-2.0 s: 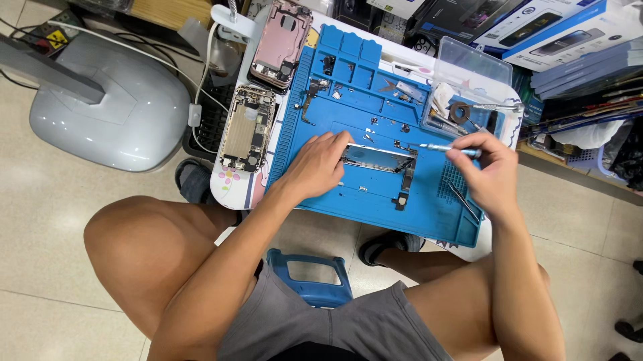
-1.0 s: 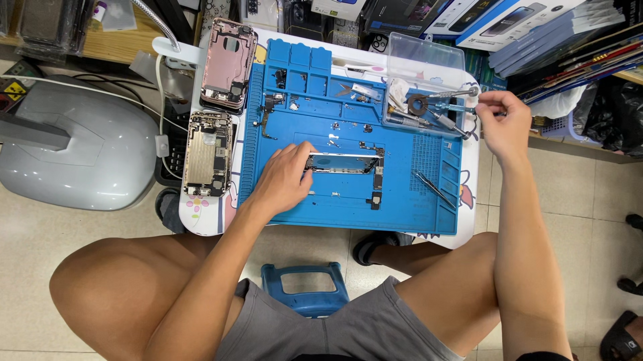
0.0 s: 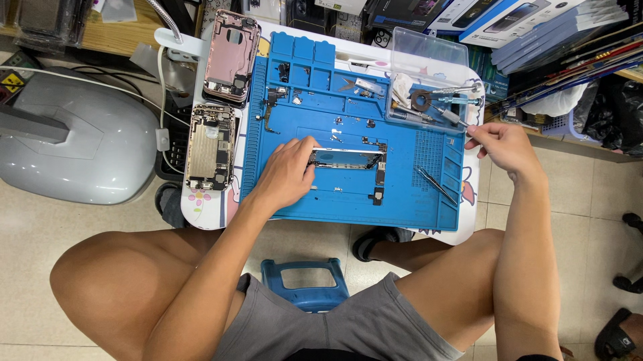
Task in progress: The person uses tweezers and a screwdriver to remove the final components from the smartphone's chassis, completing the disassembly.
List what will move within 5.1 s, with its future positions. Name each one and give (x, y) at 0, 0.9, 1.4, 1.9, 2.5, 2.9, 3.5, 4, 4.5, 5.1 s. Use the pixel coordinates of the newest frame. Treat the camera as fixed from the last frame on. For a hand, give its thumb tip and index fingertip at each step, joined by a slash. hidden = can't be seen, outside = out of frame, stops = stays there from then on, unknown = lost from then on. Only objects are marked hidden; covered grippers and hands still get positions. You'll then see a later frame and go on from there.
silver-gray precision screwdriver: (452, 117) (415, 137) (341, 150) (337, 147) (337, 147) (337, 146) (337, 146) (323, 147) (320, 147) (316, 147)
silver smartphone chassis: (346, 158) (347, 158) (329, 158) (325, 158) (326, 158) (327, 158) (327, 158) (320, 159) stops
right hand: (469, 129)/(467, 137) (452, 124)/(435, 129) (341, 149)/(343, 148) (335, 147)/(338, 146) (334, 147)/(336, 145) (336, 146)/(337, 145) (337, 146)/(337, 145) (321, 143)/(322, 143) (316, 143)/(309, 137) (324, 143)/(315, 144)

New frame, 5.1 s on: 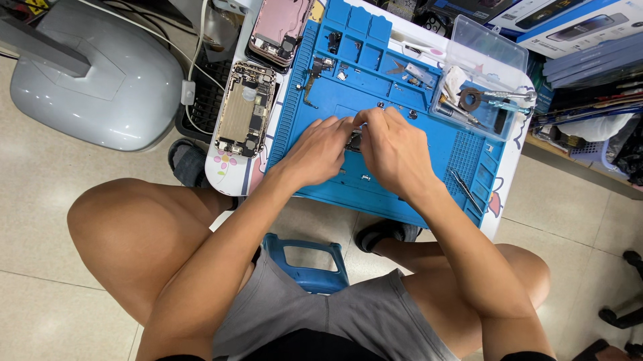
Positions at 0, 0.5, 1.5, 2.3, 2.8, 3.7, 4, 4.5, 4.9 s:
silver-gray precision screwdriver: (360, 128) (359, 130) hidden hidden hidden (396, 142) (417, 173) (415, 183) (412, 180)
silver smartphone chassis: (355, 141) (354, 141) (354, 141) (354, 141) (353, 142) (369, 143) (384, 148) stops
left hand: (338, 141)/(348, 141) (338, 145)/(351, 139) (338, 145)/(352, 137) (337, 143)/(353, 136) (337, 144)/(352, 139) (338, 145)/(351, 137) (349, 149)/(355, 136) stops
right hand: (371, 126)/(361, 125) (367, 130)/(359, 121) (367, 121)/(357, 117) (367, 125)/(359, 121) (358, 125)/(357, 120) (384, 138)/(389, 129) (417, 168)/(424, 170) (412, 184)/(412, 174) (410, 181)/(409, 174)

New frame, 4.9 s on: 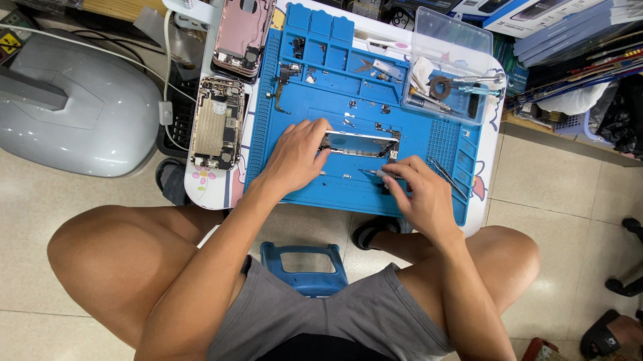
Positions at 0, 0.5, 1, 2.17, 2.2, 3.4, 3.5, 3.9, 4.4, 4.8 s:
silver-gray precision screwdriver: (387, 174) (375, 179) hidden (475, 104) stops
metal tweezers: (447, 178) (447, 178) (447, 178) (447, 178) (447, 178) (448, 172) (454, 170) (436, 177) (403, 162) (387, 164)
right hand: (385, 175)/(384, 169) (379, 184)/(379, 178) (377, 184)/(370, 176) (466, 103)/(466, 92) (466, 104)/(466, 92) (443, 170)/(445, 168) (445, 167)/(449, 161) (451, 170)/(436, 156) (388, 164)/(387, 161) (376, 164)/(374, 160)

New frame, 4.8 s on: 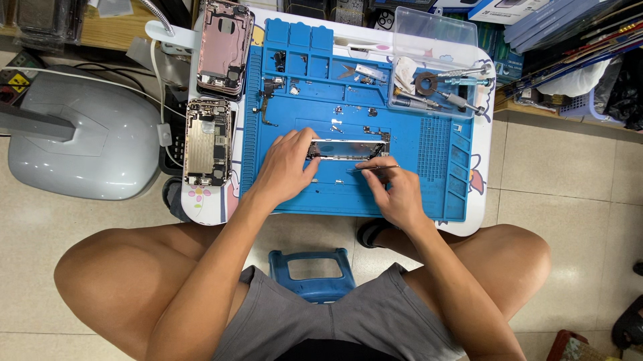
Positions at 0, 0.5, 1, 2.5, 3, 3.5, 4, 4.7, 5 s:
metal tweezers: (378, 167) (374, 168) (375, 169) (459, 128) (454, 125) (422, 162) (381, 170) (380, 170) (387, 169)
right hand: (366, 169)/(364, 165) (365, 170)/(363, 164) (365, 171)/(364, 166) (449, 127)/(449, 124) (447, 127)/(447, 125) (402, 157)/(401, 156) (369, 171)/(365, 167) stops

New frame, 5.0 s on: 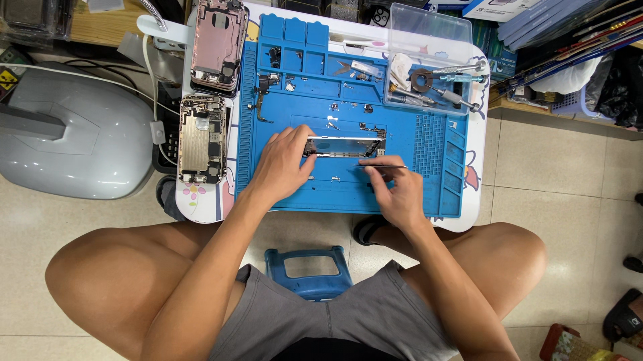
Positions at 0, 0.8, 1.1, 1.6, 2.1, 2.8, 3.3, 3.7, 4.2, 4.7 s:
metal tweezers: (383, 165) (450, 125) (449, 123) (455, 125) (379, 172) (373, 173) (374, 171) (416, 158) (448, 130) (447, 130)
right hand: (369, 166)/(364, 164) (440, 122)/(438, 122) (441, 125)/(440, 125) (441, 123)/(441, 121) (368, 174)/(366, 169) (364, 174)/(363, 171) (366, 171)/(364, 169) (402, 154)/(398, 153) (437, 126)/(437, 126) (437, 127)/(436, 126)

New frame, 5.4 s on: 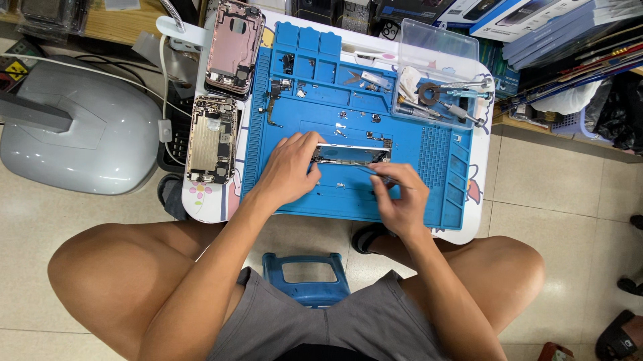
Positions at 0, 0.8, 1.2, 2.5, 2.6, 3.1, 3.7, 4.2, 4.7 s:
metal tweezers: (389, 179) (345, 165) (345, 164) (357, 163) (363, 158) (320, 92) (308, 85) (310, 95) (310, 94)
small dark flex cable piece: hidden hidden hidden (326, 162) (328, 160) (288, 108) (282, 107) stops
right hand: (370, 174)/(372, 171) (343, 165)/(340, 161) (343, 165)/(340, 162) (353, 162)/(350, 162) (355, 158)/(354, 158) (306, 95)/(308, 99) (306, 91)/(305, 88) (302, 102)/(302, 100) (302, 100)/(303, 97)

